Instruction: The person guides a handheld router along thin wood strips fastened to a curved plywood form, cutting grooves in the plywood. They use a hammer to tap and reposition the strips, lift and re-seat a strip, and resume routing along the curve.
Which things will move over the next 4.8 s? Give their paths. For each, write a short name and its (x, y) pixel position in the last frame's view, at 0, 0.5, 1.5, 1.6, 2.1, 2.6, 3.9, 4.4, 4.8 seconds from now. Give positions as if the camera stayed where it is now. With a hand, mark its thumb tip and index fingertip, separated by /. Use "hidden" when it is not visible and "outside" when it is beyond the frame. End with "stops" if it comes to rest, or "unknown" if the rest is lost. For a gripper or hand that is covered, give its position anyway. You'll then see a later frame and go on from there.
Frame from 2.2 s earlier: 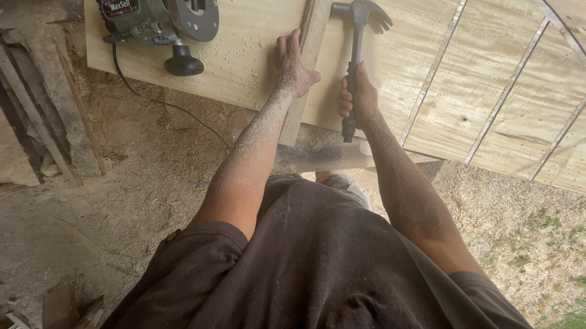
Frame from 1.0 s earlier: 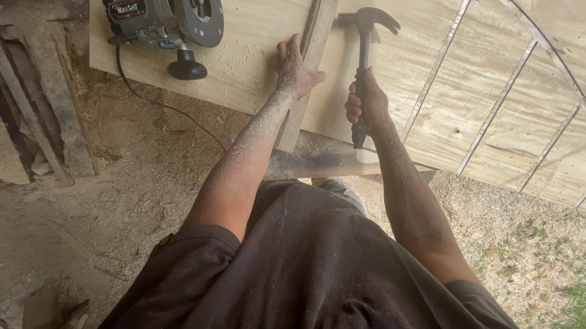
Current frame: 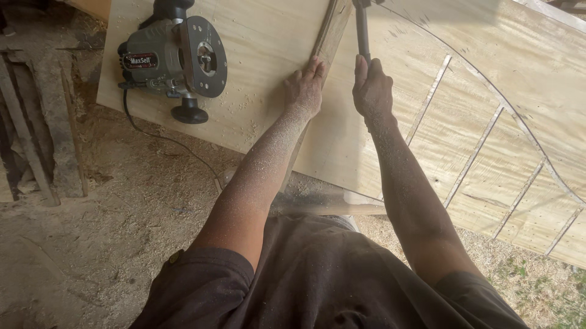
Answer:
black claw hammer: (363, 48) (385, 82) (450, 138) stops
gray-green corded MaxSell router: (171, 59) (171, 59) (171, 59) (171, 59) (177, 57) (196, 82) (378, 149) (386, 48) (379, 8)
left hand: (316, 88)/(322, 57) (317, 110)/(320, 59) (256, 112)/(242, 98) (240, 102)/(230, 104) (193, 89)/(221, 98) (212, 114)/(220, 113) (347, 170)/(334, 158) (358, 85)/(341, 81) (364, 56)/(344, 52)
right hand: (361, 55)/(363, 75) (383, 94)/(380, 113) (310, 91)/(318, 82) (256, 89)/(259, 81) (164, 14)/outside (210, 38)/(212, 22) (406, 121)/(409, 97) (407, 11)/outside outside

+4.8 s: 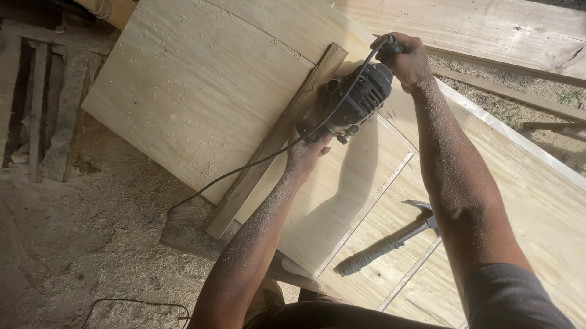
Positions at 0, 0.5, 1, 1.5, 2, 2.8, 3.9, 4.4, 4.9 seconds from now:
gray-green corded MaxSell router: (351, 99) (354, 91) (356, 89) (355, 90) (356, 90) (356, 96) (365, 120) (392, 156) (353, 102)
left hand: (331, 135)/(316, 126) (335, 133)/(327, 126) (335, 134)/(324, 126) (333, 137)/(322, 126) (334, 137)/(322, 126) (334, 139)/(324, 130) (335, 156)/(324, 145) (355, 184)/(346, 171) (328, 139)/(316, 132)
right hand: (374, 59)/(371, 46) (372, 55)/(372, 42) (372, 52)/(373, 38) (370, 51)/(374, 41) (368, 51)/(373, 41) (369, 56)/(375, 46) (391, 83)/(395, 68) (419, 124)/(425, 111) (377, 68)/(379, 58)

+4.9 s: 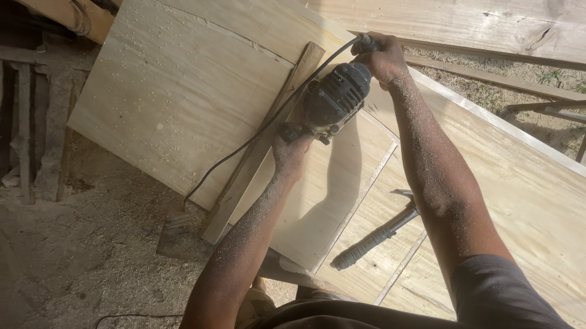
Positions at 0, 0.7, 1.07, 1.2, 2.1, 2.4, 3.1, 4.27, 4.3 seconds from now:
gray-green corded MaxSell router: (334, 97) (335, 85) (337, 85) (337, 85) (340, 86) (342, 85) (343, 86) (339, 93) (339, 93)
left hand: (313, 136)/(301, 129) (316, 129)/(305, 122) stops
right hand: (355, 62)/(355, 52) (349, 27)/(352, 44) (347, 32)/(349, 35) (348, 39)/(349, 34) (354, 51)/(356, 42) (352, 49)/(355, 40) (354, 49)/(358, 40) (351, 54)/(355, 45) (351, 54)/(355, 45)

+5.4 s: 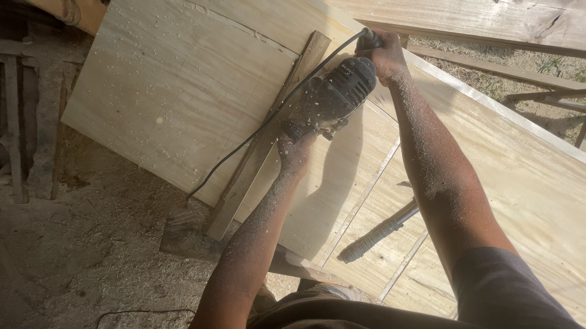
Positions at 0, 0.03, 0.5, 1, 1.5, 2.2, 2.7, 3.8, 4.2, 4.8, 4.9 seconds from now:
gray-green corded MaxSell router: (336, 94) (336, 95) (333, 99) (330, 106) (325, 115) (319, 125) (314, 137) (298, 162) (295, 168) (291, 175) (292, 176)
left hand: (317, 130)/(305, 122) (317, 130)/(305, 122) (318, 133)/(308, 120) (307, 136)/(300, 123) (305, 144)/(292, 126) (300, 156)/(287, 137) (295, 166)/(284, 146) (281, 187)/(269, 166) (279, 192)/(271, 180) (273, 202)/(266, 182) (274, 200)/(267, 183)
right hand: (352, 56)/(356, 45) (352, 56)/(355, 45) (352, 60)/(354, 48) (350, 66)/(352, 56) (341, 74)/(344, 62) (335, 83)/(336, 74) (326, 97)/(330, 88) (309, 128)/(312, 122) (306, 133)/(308, 127) (301, 140)/(303, 134) (300, 140)/(302, 135)

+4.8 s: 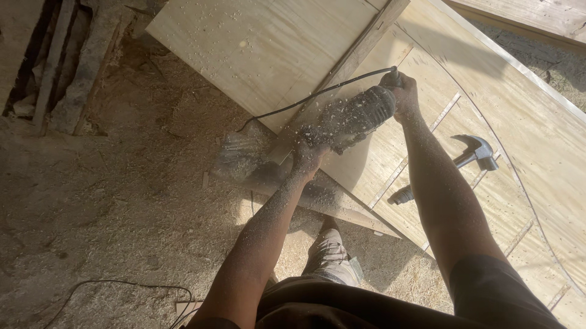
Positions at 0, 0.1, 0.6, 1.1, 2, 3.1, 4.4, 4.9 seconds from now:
gray-green corded MaxSell router: (354, 118) (354, 119) (349, 128) (339, 136) (330, 146) (319, 157) (173, 228) (158, 198)
left hand: (330, 144)/(324, 126) (330, 144)/(323, 129) (324, 151)/(318, 136) (320, 156)/(310, 142) (311, 170)/(302, 151) (299, 178)/(295, 169) (152, 236)/(158, 233) (145, 214)/(157, 216)
right hand: (374, 81)/(377, 76) (374, 81)/(376, 77) (368, 90)/(370, 85) (358, 96)/(361, 94) (351, 104)/(352, 103) (337, 122)/(340, 117) (179, 208)/(188, 206) (165, 179)/(176, 176)

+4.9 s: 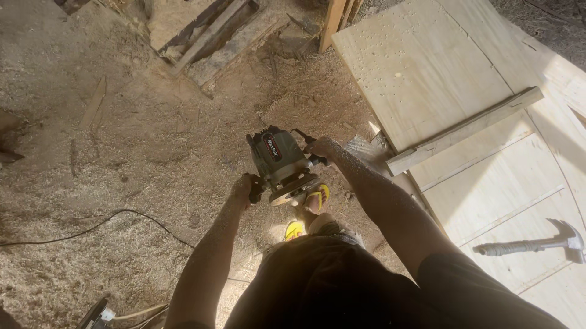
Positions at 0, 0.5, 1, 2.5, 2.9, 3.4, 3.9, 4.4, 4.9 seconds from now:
black claw hammer: (537, 245) (537, 245) (537, 245) (537, 245) (537, 245) (537, 245) (540, 253) (516, 240) (428, 218)
gray-green corded MaxSell router: (281, 164) (343, 88) (373, 67) (378, 54) stops
long wooden guide strip: (465, 131) (465, 131) (465, 131) (474, 139) (478, 135) (470, 136) (475, 152) (473, 163) (427, 164)
left hand: (254, 173)/(263, 179) (315, 81)/(324, 95) (349, 54)/(355, 73) (413, 198)/(395, 161) (408, 194)/(391, 169) (400, 189)/(392, 179) (420, 207)/(427, 204) (418, 204)/(411, 193) (366, 226)/(365, 211)
right hand: (297, 152)/(302, 154) (379, 63)/(385, 74) (414, 36)/(419, 43) (431, 186)/(437, 195) (421, 170)/(432, 165) (409, 175)/(418, 172) (485, 228)/(513, 242) (492, 233)/(501, 248) (414, 234)/(423, 230)

